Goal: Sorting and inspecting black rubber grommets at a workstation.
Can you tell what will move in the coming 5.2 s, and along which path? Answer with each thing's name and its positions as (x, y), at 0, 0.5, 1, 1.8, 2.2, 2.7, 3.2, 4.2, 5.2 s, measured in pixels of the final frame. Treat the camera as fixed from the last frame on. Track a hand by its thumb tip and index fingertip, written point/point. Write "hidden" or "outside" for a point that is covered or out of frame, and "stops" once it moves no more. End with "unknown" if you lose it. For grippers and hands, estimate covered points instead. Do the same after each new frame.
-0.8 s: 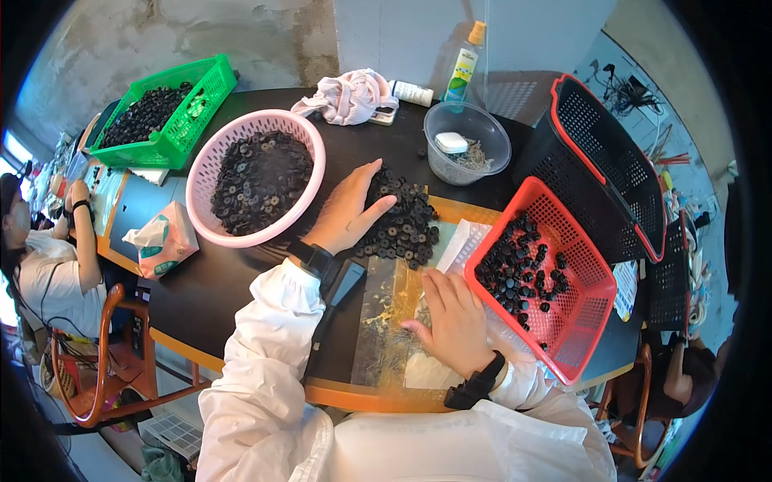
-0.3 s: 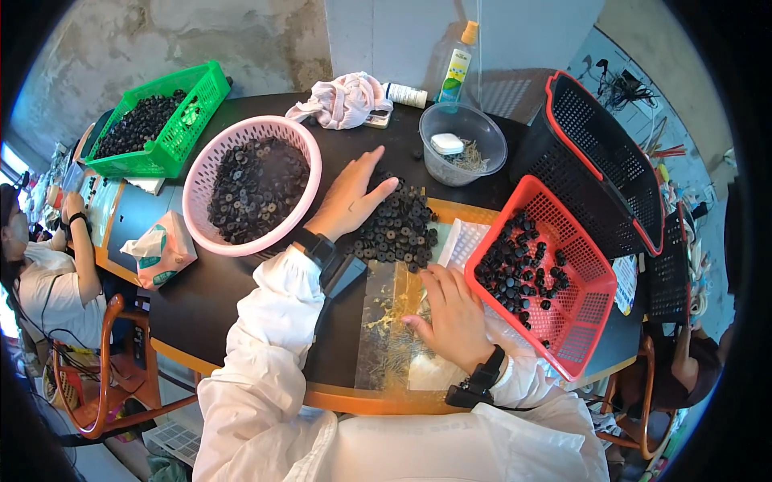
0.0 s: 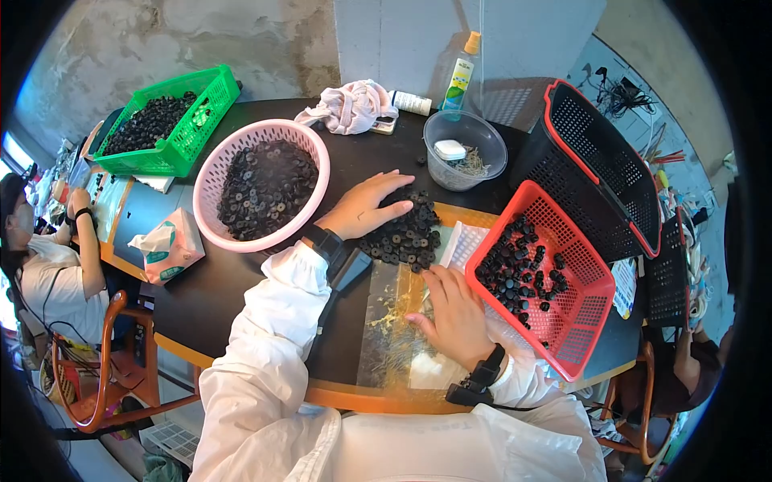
pink round colander of black grommets: (262, 184) (262, 184) (262, 184) (267, 130) stops
left hand: (407, 207)/(408, 178) (406, 218)/(407, 183) (239, 251)/(273, 252) (234, 169)/(259, 175) (255, 195)/(277, 190) (266, 197)/(286, 202) (277, 198)/(292, 201) (274, 195)/(294, 200) (228, 190)/(244, 184)
right hand: (408, 317)/(429, 273) (409, 316)/(429, 273) (411, 318)/(428, 274) (404, 324)/(420, 280) (604, 231)/(627, 187) (577, 177)/(565, 164) (596, 193)/(585, 182) (558, 169)/(551, 160) (430, 131)/(428, 119)

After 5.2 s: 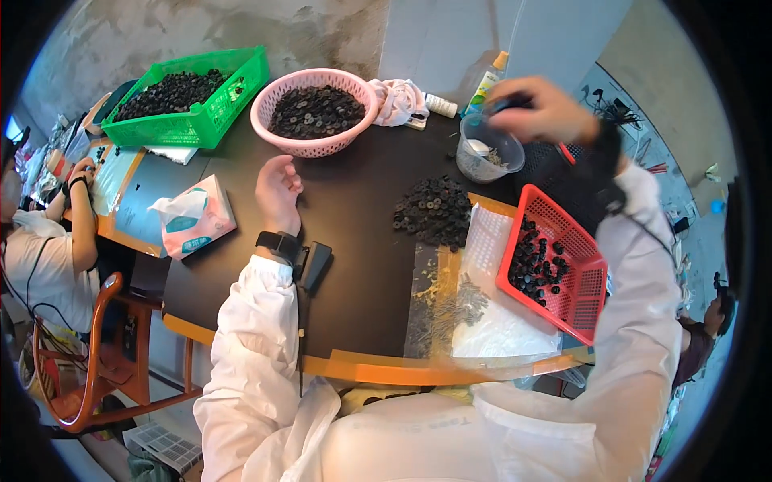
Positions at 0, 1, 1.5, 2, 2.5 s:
handful of black rubber rings: (507, 102) (418, 187) (377, 227) (384, 215) (384, 215)
left hand: (272, 161)/(289, 158) (369, 183)/(379, 169) (371, 183)/(379, 165) (349, 174)/(361, 163) (356, 291)/(352, 268)
right hand: (495, 128)/(489, 118) (385, 252)/(359, 227) (400, 232)/(376, 205) (422, 196)/(415, 190) (480, 197)/(475, 187)

